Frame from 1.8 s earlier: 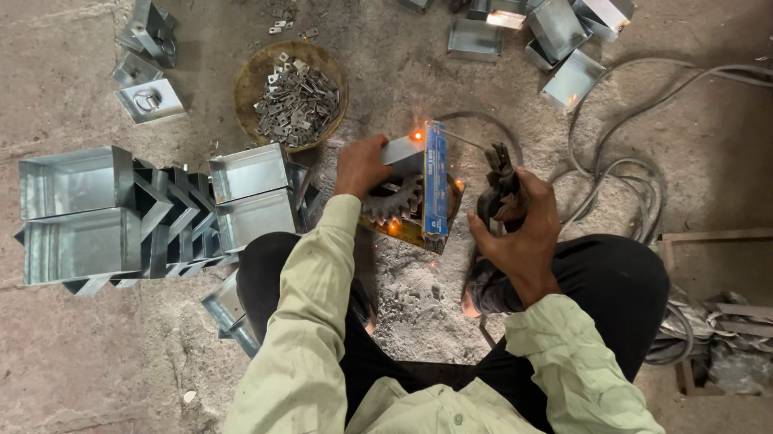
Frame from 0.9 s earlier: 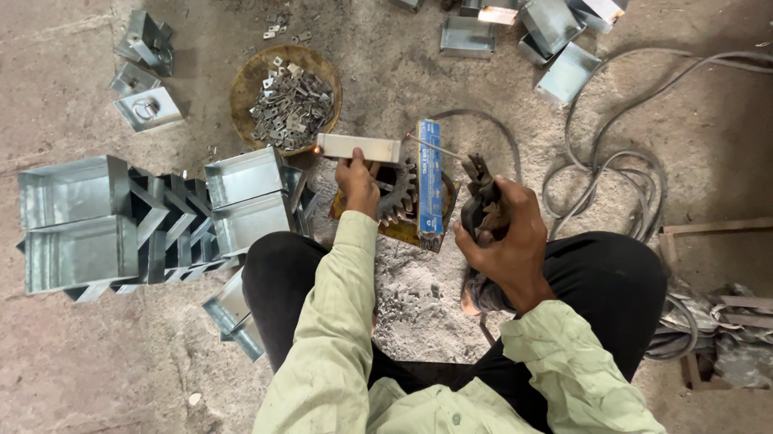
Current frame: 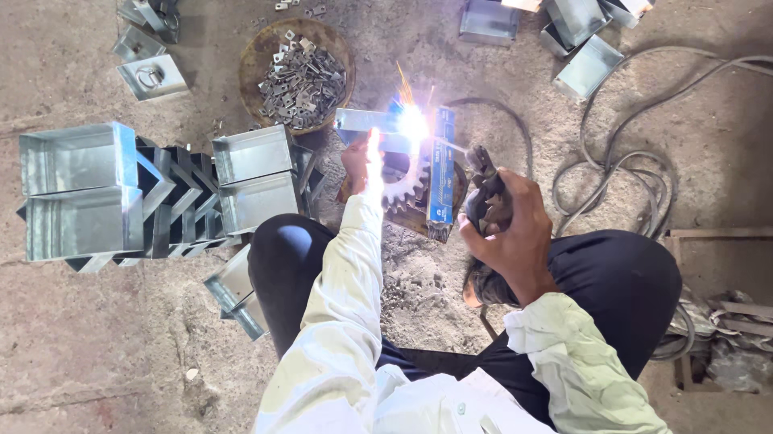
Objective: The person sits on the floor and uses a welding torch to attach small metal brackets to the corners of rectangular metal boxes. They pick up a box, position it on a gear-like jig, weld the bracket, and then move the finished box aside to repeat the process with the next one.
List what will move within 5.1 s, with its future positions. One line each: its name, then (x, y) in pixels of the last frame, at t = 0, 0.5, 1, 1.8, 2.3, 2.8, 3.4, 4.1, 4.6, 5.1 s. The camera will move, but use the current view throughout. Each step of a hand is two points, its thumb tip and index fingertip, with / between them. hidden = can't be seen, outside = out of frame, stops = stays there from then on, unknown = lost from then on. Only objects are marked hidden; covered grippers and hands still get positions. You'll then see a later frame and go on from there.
welding electrode holder with rod: (486, 188) (490, 189) (487, 189) (506, 184) (553, 169) (550, 175) (512, 168) (498, 171) (509, 148) (489, 160)
rectangular galvanized metal box: (376, 127) (377, 130) (377, 130) (378, 131) (362, 150) hidden hidden hidden hidden hidden
rectangular galvanized metal box: (251, 318) (251, 318) (251, 318) (251, 318) (251, 318) (251, 318) (251, 318) (217, 313) (358, 142) (381, 136)
left hand: (374, 131)/(377, 130) (372, 131)/(374, 134) (373, 132)/(376, 135) (375, 135)/(376, 136) (360, 130)/(357, 130) (368, 64)/(371, 23) (311, 339)/(312, 328) (244, 306)/(201, 322) (351, 156)/(360, 117) (378, 150)/(386, 113)
right hand: (466, 217)/(503, 171) (468, 216)/(506, 170) (467, 217)/(502, 170) (474, 211)/(518, 168) (513, 190)/(576, 152) (516, 202)/(569, 163) (484, 192)/(530, 158) (467, 196)/(515, 151) (468, 174)/(527, 132) (461, 186)/(507, 141)

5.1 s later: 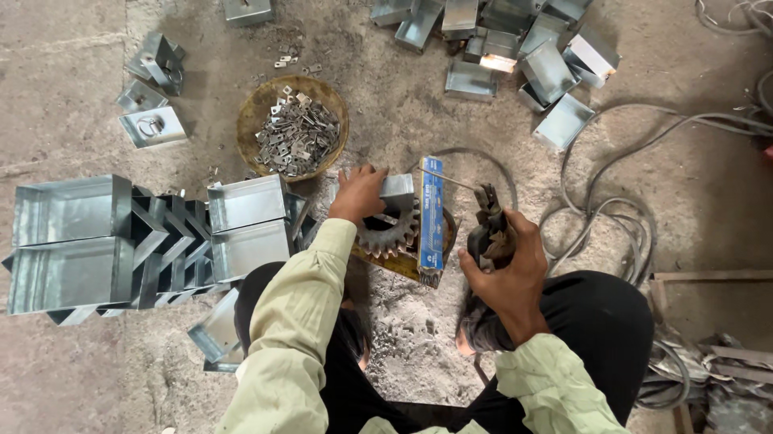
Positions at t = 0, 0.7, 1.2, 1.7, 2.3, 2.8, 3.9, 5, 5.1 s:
rectangular galvanized metal box: (382, 193) (376, 197) (376, 197) (376, 197) (376, 197) (376, 197) (376, 175) stops
left hand: (377, 204)/(386, 168) (294, 117)/(288, 104) (292, 119)/(288, 110) (294, 121)/(291, 111) (298, 120)/(293, 113) (364, 158)/(354, 137) (371, 178)/(378, 179) stops
right hand: (462, 247)/(506, 207) (461, 250)/(499, 209) (457, 250)/(494, 209) (457, 250)/(492, 209) (458, 250)/(493, 211) (469, 245)/(515, 208) (459, 255)/(494, 212) stops

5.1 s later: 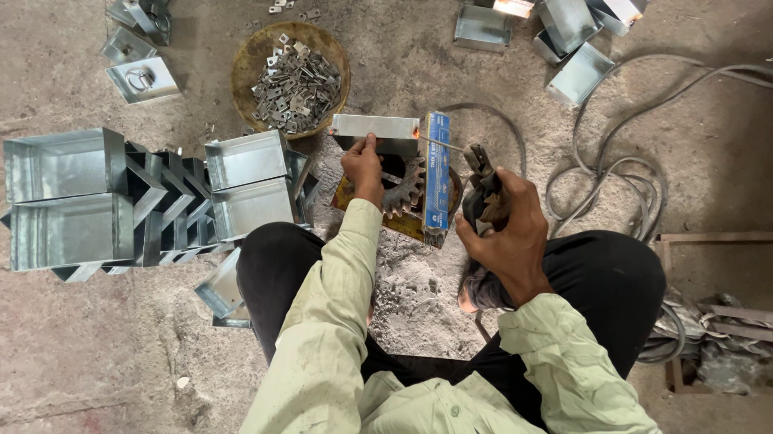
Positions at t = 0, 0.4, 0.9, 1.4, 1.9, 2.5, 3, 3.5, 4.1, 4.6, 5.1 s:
welding electrode holder with rod: (482, 188) (485, 185) (512, 178) (518, 179) (507, 182) (495, 183) (499, 181) (492, 180) (492, 179) (538, 180) (463, 201)
rectangular galvanized metal box: (376, 131) (376, 128) (376, 129) (377, 141) (398, 153) (394, 158) (394, 158) (394, 158) (394, 158) (394, 153) (392, 152)
left hand: (372, 134)/(377, 137) (373, 133)/(376, 135) (374, 134)/(377, 134) (394, 151)/(386, 146) (395, 142)/(400, 134) (381, 136)/(386, 120) (362, 118)/(363, 109) (360, 116)/(361, 109) (359, 115)/(361, 108) (376, 162)/(378, 155) (371, 157)/(369, 151)
right hand: (462, 214)/(499, 167) (462, 210)/(501, 169) (478, 206)/(528, 166) (486, 202)/(535, 160) (478, 206)/(526, 163) (470, 208)/(511, 163) (473, 207)/(516, 166) (469, 208)/(508, 163) (467, 207)/(509, 161) (521, 178)/(556, 162) (449, 222)/(476, 179)

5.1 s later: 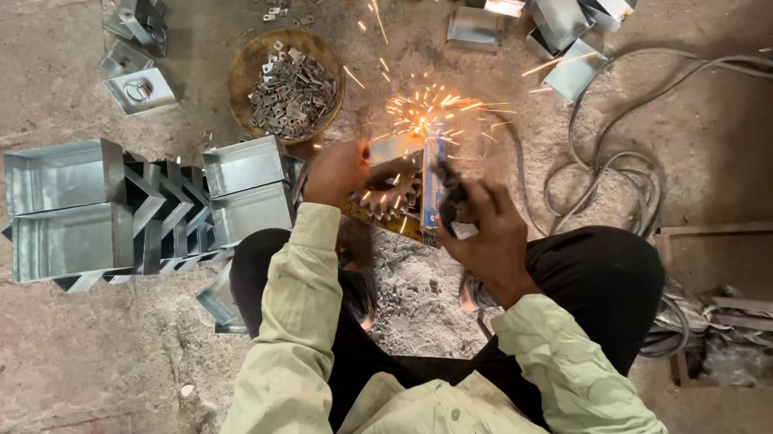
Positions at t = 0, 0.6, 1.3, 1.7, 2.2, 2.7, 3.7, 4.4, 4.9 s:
welding electrode holder with rod: (454, 199) (480, 180) (477, 178) (495, 177) (493, 178) (491, 176) (470, 182) stops
rectangular galvanized metal box: (384, 153) (379, 158) (379, 158) (379, 158) (383, 157) (364, 118) (365, 140) stops
left hand: (364, 159)/(362, 153) (351, 151)/(346, 139) (353, 153)/(350, 140) (332, 124)/(325, 106) (379, 154)/(359, 113) (363, 116)/(355, 112) (362, 144)/(367, 145) stops
right hand: (442, 221)/(465, 177) (459, 207)/(496, 161) (455, 206)/(492, 164) (460, 202)/(505, 157) (463, 201)/(508, 157) (463, 203)/(508, 159) (452, 209)/(485, 164) stops

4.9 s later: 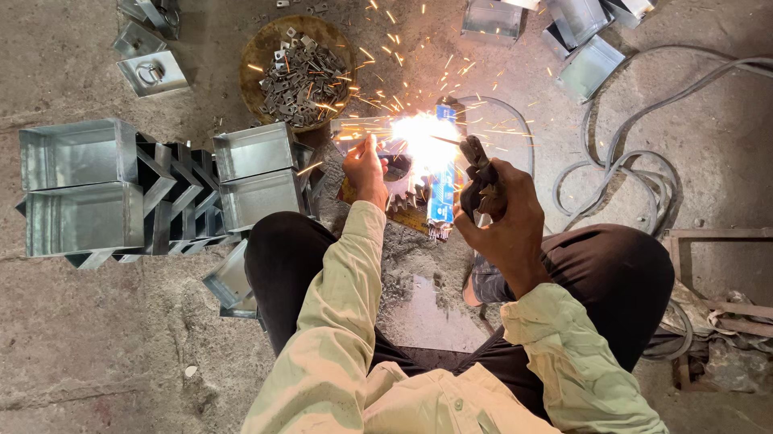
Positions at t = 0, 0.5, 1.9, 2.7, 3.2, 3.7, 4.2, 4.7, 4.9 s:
welding electrode holder with rod: (478, 178) (500, 171) (492, 179) (471, 163) (502, 149) (526, 152) (497, 161) stops
rectangular galvanized metal box: (227, 278) (227, 278) (227, 278) (236, 302) (228, 177) (396, 140) (396, 130) (385, 130) (385, 130)
left hand: (371, 137)/(375, 142) (370, 134)/(374, 136) (274, 327)/(272, 315) (244, 292)/(228, 304) (260, 183)/(236, 149) (405, 150)/(409, 116) (398, 137)/(396, 81) (347, 82)/(343, 51) (344, 77)/(341, 55)
right hand: (461, 205)/(496, 162) (469, 198)/(516, 155) (467, 203)/(509, 165) (449, 193)/(487, 144) (471, 175)/(518, 132) (488, 173)/(547, 135) (471, 184)/(509, 134) (468, 181)/(499, 135) (467, 180)/(507, 132)

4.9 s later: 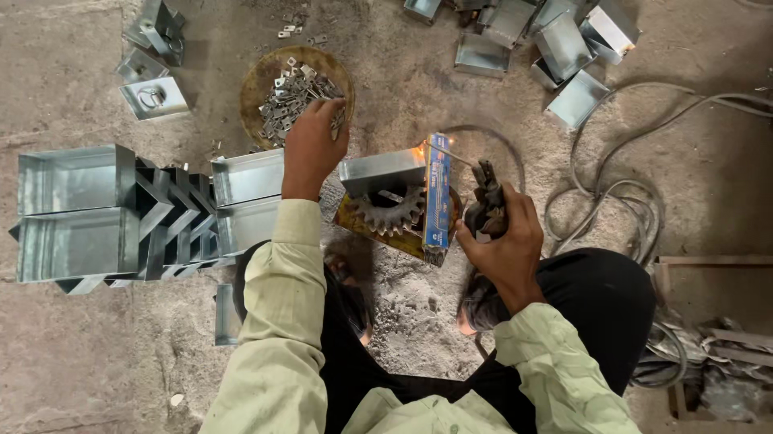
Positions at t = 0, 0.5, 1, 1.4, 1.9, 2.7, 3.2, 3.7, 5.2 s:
rectangular galvanized metal box: (382, 171) (382, 171) (382, 171) (391, 169) (394, 155) (383, 155) (383, 155) (383, 156) (397, 174)
left hand: (345, 123)/(343, 102) (345, 124)/(344, 106) (347, 124)/(344, 105) (388, 165)/(376, 128) (401, 156)/(381, 151) (378, 157)/(384, 160) (380, 157)/(387, 161) (382, 156)/(388, 160) (387, 165)/(400, 157)

